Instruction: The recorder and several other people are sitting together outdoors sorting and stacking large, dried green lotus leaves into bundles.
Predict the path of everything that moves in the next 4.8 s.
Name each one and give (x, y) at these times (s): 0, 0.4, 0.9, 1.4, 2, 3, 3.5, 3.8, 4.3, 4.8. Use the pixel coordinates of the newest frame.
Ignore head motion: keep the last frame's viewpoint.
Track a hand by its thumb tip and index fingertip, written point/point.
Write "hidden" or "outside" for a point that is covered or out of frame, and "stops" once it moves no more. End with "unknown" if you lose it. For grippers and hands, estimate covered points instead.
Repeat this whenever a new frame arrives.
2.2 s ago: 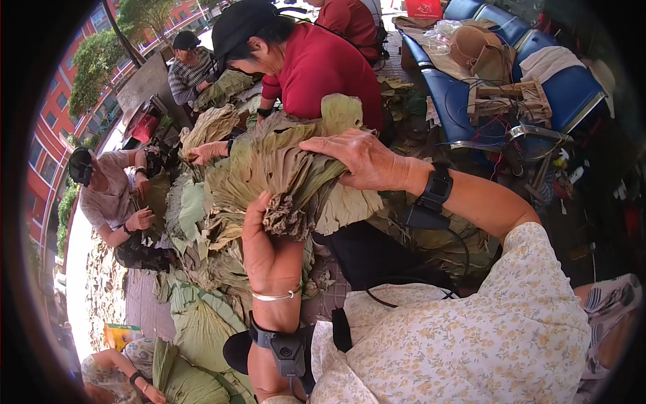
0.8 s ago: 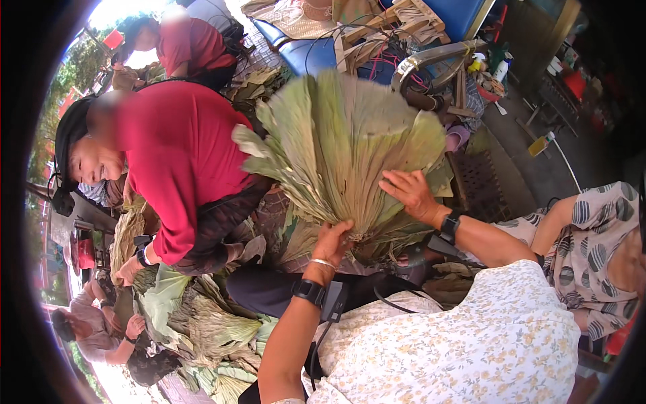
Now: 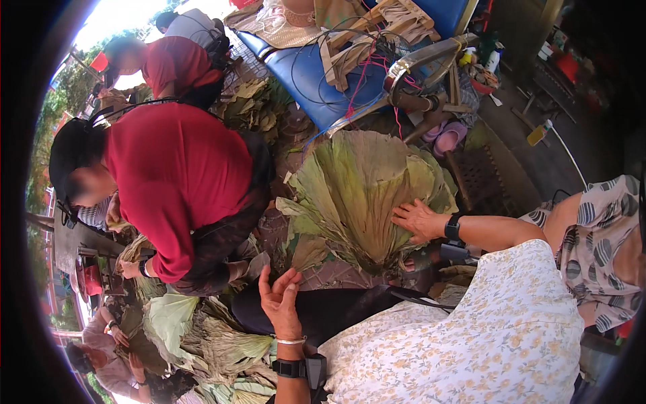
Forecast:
bundle of dried lotus leaves: (363, 197) (347, 196) stops
left hand: (293, 285)/(271, 266) (284, 295)/(258, 278) (291, 291)/(265, 274) (292, 284)/(263, 270) (290, 282)/(259, 267) (309, 352)/(302, 343) (317, 349)/(311, 341) stops
right hand: (409, 236)/(395, 218) (353, 227)/(343, 200) (354, 224)/(351, 199) (357, 218)/(346, 191) (368, 225)/(358, 200) (305, 258)/(299, 245) (286, 270)/(277, 254) (285, 277)/(274, 263) stops

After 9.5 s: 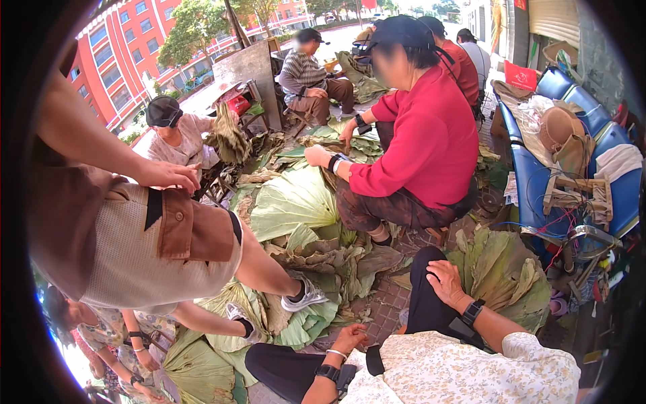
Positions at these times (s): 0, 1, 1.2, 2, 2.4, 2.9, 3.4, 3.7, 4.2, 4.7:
left hand: (365, 337)/(367, 330) (368, 334)/(368, 327) (369, 332)/(369, 325) (366, 329)/(366, 321) (366, 330)/(366, 322) (362, 339)/(362, 331) (348, 340)/(347, 331) (310, 320)/(309, 310) (274, 290)/(271, 283) (266, 309)/(262, 303)
right hand: (431, 279)/(430, 271) (433, 278)/(432, 270) (432, 277)/(432, 270) (418, 284)/(417, 276) (404, 293)/(401, 285) (400, 293)/(397, 286) (375, 313)/(370, 306) (355, 300)/(349, 289) (342, 285)/(340, 274) (327, 291)/(333, 296)

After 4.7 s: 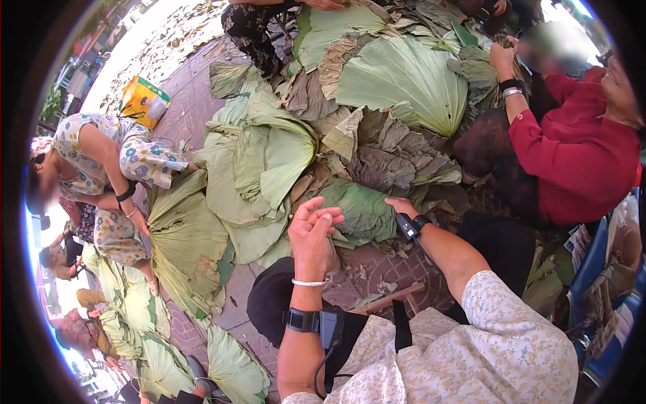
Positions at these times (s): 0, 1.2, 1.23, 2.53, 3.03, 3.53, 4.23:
green folded lotus leaf: (358, 210) (371, 230) (373, 230) (380, 222) (380, 215) stops
grey-brown lotus leaf with tan edge: (382, 166) (382, 166) (382, 166) (391, 136) (381, 171) (388, 183) (399, 226)
left hand: (332, 213)/(328, 198) (400, 266)/(398, 257) (401, 264)/(398, 256) (372, 238)/(371, 234) (339, 208)/(348, 199) (347, 205)/(359, 203) (411, 227)/(401, 205)
right hand: (388, 196)/(389, 203) (427, 220)/(420, 205) (426, 217)/(421, 201) (474, 118)/(472, 123) (447, 181)/(446, 183) (412, 248)/(419, 240) (409, 206)/(409, 203)

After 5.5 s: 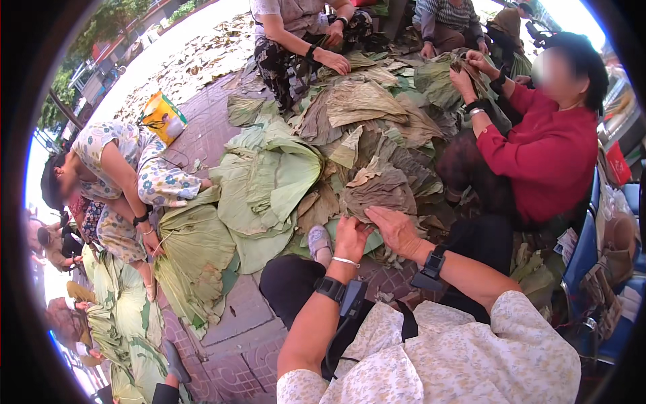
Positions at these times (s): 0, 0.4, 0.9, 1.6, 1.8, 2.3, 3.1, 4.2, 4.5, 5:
grey-brown lotus leaf with tan edge: (378, 194) (379, 189) (377, 201) (333, 213) (320, 206) (306, 208) hidden (288, 187) (274, 191) (282, 193)
brown wrinkled lotus leaf: hidden hidden (395, 152) (395, 152) (395, 152) (369, 154) (362, 189) (325, 178) (314, 176) (309, 194)
yellow-brown lotus leaf: hidden hidden hidden hidden hidden hidden hidden (387, 171) (375, 173) (386, 148)
left hand: (358, 217)/(357, 213) (345, 219)/(355, 209) (361, 230)/(362, 225) (340, 242)/(332, 233) (332, 236)/(320, 226) (324, 235)/(308, 225) (350, 217)/(350, 207) (327, 221)/(314, 212) (320, 223)/(305, 216) (318, 221)/(307, 214)
right hand: (380, 225)/(369, 211) (385, 225)/(371, 214) (385, 238)/(374, 229) (379, 237)/(373, 216) (384, 203)/(386, 182) (392, 178)/(394, 170) (409, 165)/(410, 162) (384, 211)/(386, 190) (402, 174)/(410, 160) (413, 139)/(418, 132)

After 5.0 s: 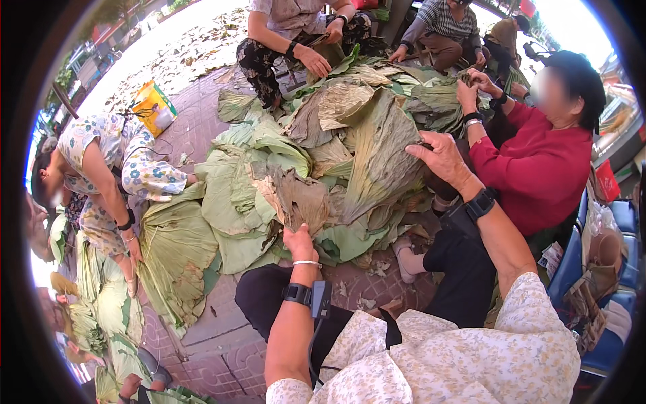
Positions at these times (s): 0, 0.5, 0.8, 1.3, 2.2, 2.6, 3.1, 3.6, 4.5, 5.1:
yellow-brown lotus leaf: (382, 157) (364, 192) (370, 196) (345, 196) (341, 195) (349, 191) (277, 189) (287, 189) (290, 200) hidden
grey-green lotus leaf: hidden hidden hidden hidden hidden hidden (377, 185) (382, 178) (380, 139) (331, 197)
left hand: (305, 225)/(294, 216) (321, 228)/(336, 221) (339, 224)/(343, 216) (333, 226)/(336, 215) (327, 228)/(329, 222) (343, 230)/(337, 221) (299, 224)/(278, 213) (315, 220)/(295, 213) (307, 223)/(291, 210) (329, 216)/(336, 209)
right hand: (410, 149)/(414, 142) (415, 139)/(408, 134) (411, 159)/(414, 155) (363, 232)/(363, 201) (332, 239)/(333, 219) (339, 260)/(339, 220) (391, 208)/(403, 197) (407, 182)/(410, 164) (441, 103)/(444, 106) (362, 213)/(358, 194)

